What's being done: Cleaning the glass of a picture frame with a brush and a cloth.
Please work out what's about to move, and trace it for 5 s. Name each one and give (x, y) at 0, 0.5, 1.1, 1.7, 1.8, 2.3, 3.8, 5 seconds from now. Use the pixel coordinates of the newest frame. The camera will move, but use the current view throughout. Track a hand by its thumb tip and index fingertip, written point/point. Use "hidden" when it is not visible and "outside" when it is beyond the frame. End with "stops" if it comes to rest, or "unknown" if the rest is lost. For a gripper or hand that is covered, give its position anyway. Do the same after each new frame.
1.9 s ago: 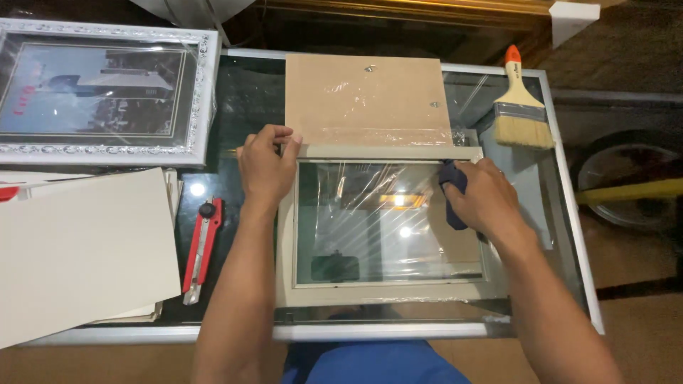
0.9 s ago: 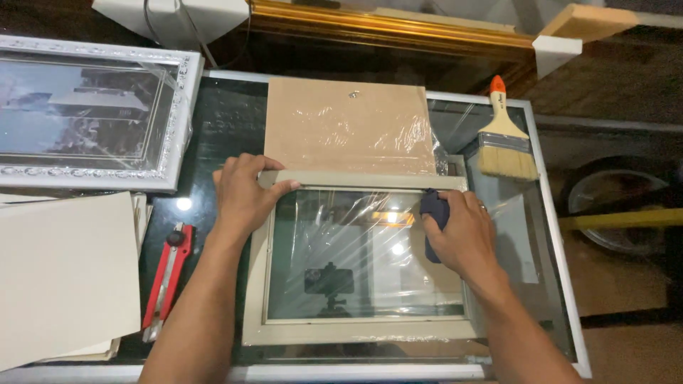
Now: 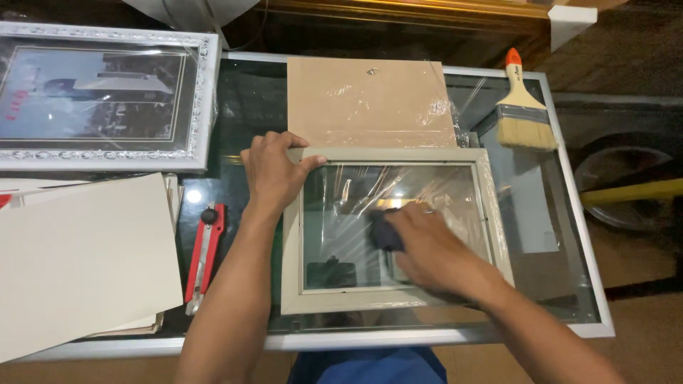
dark blue cloth: (386, 230) (443, 234) (354, 212) (322, 184) (351, 182) (340, 199) (359, 190) (313, 243)
left hand: (323, 164)/(306, 151) (322, 164)/(307, 151) (323, 166)/(307, 151) (320, 165)/(306, 151) (320, 164)/(306, 151) (318, 160)/(308, 151) (306, 149)/(304, 150) (303, 148)/(301, 147)
right hand: (400, 257)/(390, 221) (438, 247)/(438, 217) (358, 235)/(360, 203) (327, 204)/(331, 176) (355, 201)/(358, 172) (346, 218)/(351, 186) (365, 211)/(369, 179) (332, 268)/(317, 236)

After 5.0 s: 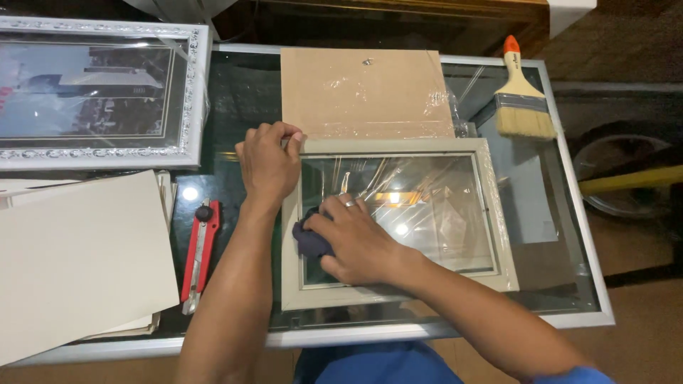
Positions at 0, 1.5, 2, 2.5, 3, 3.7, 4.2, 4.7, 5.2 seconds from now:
dark blue cloth: (312, 236) (313, 195) (459, 188) (306, 187) (424, 189) (403, 244) (309, 196) (435, 188) (409, 178)
right hand: (331, 261)/(315, 229) (322, 214)/(325, 182) (447, 195)/(465, 174) (314, 209)/(317, 174) (417, 201)/(428, 174) (413, 269)/(395, 235) (316, 215)/(317, 181) (423, 198)/(437, 175) (405, 188)/(414, 164)

